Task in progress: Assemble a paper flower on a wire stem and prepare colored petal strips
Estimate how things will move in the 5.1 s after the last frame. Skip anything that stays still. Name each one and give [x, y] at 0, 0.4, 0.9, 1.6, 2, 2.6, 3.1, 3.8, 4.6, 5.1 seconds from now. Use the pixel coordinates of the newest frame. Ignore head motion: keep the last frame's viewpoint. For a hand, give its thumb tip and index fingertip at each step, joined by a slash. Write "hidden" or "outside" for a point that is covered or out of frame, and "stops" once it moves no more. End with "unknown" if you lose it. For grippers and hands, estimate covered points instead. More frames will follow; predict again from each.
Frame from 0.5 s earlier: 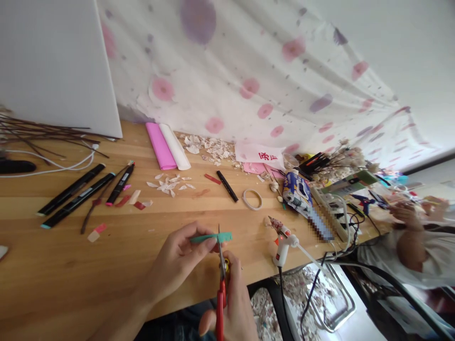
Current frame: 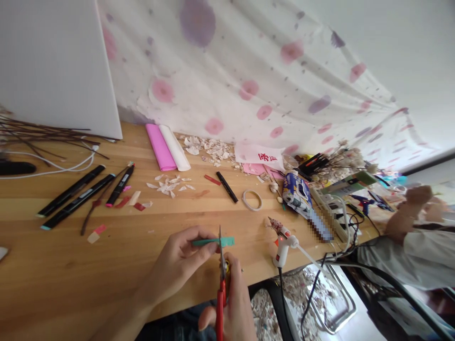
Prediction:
right hand: [192, 317]/[220, 255] [196, 315]/[220, 256] [195, 321]/[219, 255] [195, 295]/[221, 258] [190, 309]/[220, 257] [192, 309]/[220, 255] [197, 318]/[221, 255] [195, 298]/[223, 256] stops

